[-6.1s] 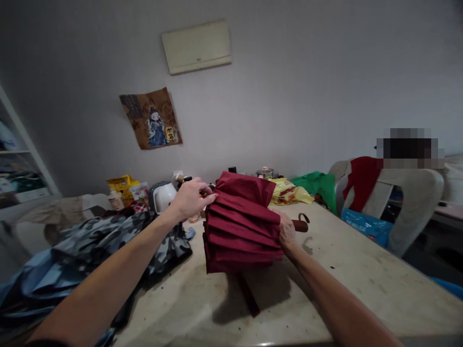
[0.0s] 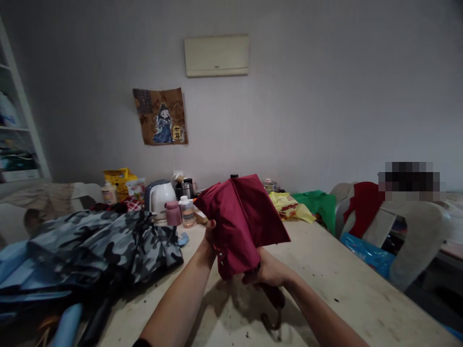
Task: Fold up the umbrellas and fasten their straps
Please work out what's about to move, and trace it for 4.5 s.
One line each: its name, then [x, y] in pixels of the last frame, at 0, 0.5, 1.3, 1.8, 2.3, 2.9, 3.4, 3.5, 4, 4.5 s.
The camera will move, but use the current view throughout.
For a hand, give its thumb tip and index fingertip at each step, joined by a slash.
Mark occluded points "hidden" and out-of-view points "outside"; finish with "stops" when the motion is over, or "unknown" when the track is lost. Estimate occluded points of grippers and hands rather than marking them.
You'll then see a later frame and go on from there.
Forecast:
burgundy folding umbrella: [241, 227] [240, 231] [253, 239] [264, 241] [273, 240] [265, 234] [266, 233] [266, 231] [267, 223] [269, 231]
right hand: [248, 284]/[252, 279] [251, 294]/[250, 287] [284, 235]/[258, 211] [258, 207]/[269, 167] [267, 194]/[279, 174] [261, 200]/[271, 185] [266, 199]/[279, 186] [268, 197]/[278, 189] [277, 193]/[284, 191] [277, 198]/[276, 198]

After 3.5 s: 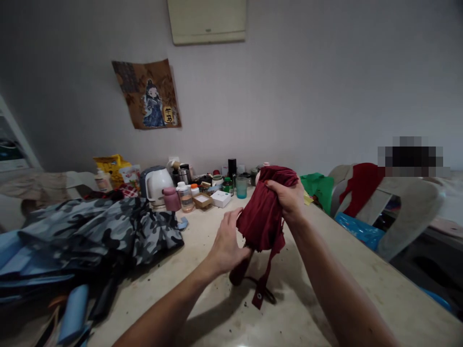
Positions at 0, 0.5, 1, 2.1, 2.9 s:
left hand: [251, 250]/[246, 212] [246, 235]/[236, 206] [250, 237]/[267, 234] unknown
right hand: [267, 180]/[277, 171] [277, 175]/[284, 173] [276, 180]/[275, 181] [260, 181]/[268, 176] [260, 184]/[264, 181]

